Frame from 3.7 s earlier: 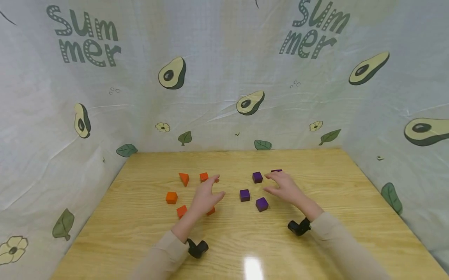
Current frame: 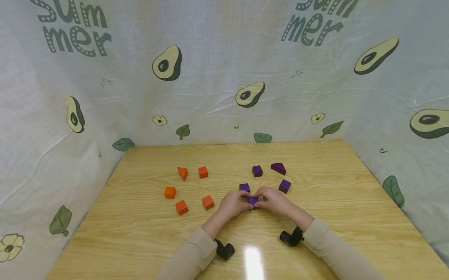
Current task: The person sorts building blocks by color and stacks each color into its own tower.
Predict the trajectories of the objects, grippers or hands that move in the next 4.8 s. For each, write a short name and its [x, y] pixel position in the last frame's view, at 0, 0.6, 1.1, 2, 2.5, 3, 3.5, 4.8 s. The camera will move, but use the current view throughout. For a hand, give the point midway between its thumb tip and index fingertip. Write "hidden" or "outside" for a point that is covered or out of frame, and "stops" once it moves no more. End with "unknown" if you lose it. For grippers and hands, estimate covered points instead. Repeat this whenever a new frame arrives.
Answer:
purple cube block: [244, 187] [244, 187] [244, 187] [248, 187] [255, 189] [262, 194] [263, 198] [262, 200]
right hand: [256, 204] [260, 197] [251, 187] [251, 188] [259, 190] [267, 195] [268, 199] [266, 201]

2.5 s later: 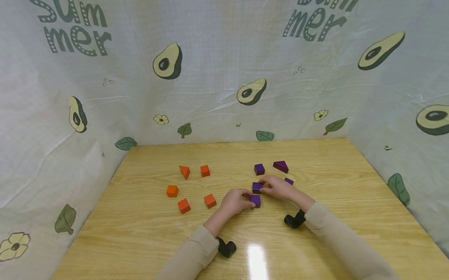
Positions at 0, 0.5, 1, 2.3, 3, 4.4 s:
purple cube block: [257, 187] [264, 193] [265, 197] stops
right hand: [261, 189] [269, 193] [270, 198] [268, 199] [268, 199] [289, 182]

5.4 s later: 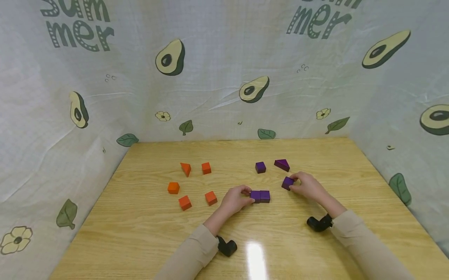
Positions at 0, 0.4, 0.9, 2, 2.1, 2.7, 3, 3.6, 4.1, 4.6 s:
purple cube block: [288, 184] [287, 184] [284, 184] [260, 190] [259, 190] stops
right hand: [294, 185] [293, 185] [290, 184] [266, 191] [264, 192] stops

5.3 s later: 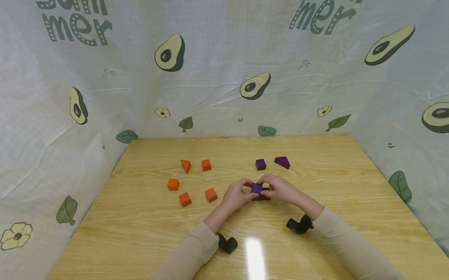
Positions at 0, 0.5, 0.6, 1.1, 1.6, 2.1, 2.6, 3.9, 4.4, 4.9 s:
purple cube block: [260, 164] [260, 164] [260, 164] [260, 164] [260, 164] [260, 165] [260, 165] [269, 181] [268, 187] [266, 188]
right hand: [261, 191] [261, 190] [261, 191] [264, 187] [271, 164] [262, 163] [262, 164] [271, 184] [269, 190] [268, 191]

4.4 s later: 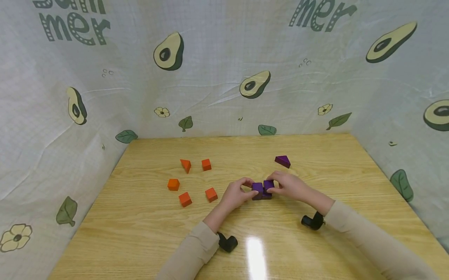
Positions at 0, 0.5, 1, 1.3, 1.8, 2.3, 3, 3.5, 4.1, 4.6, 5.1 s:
right hand: [270, 189] [269, 190] [268, 191] [268, 191] [273, 190] [273, 195] [272, 195] [273, 197] [273, 197] [279, 182] [289, 156]

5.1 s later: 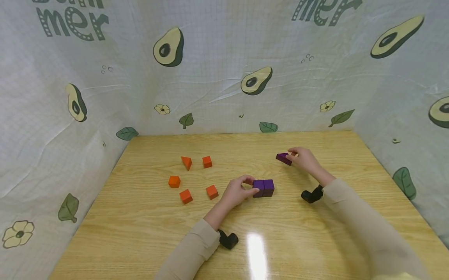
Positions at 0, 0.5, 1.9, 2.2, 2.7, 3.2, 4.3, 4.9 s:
purple triangular block: [284, 158] [284, 158] [283, 161] [283, 161] [278, 167] [270, 176] [263, 183] [262, 182]
right hand: [291, 154] [287, 153] [287, 161] [288, 161] [282, 167] [273, 178] [265, 185] [265, 184]

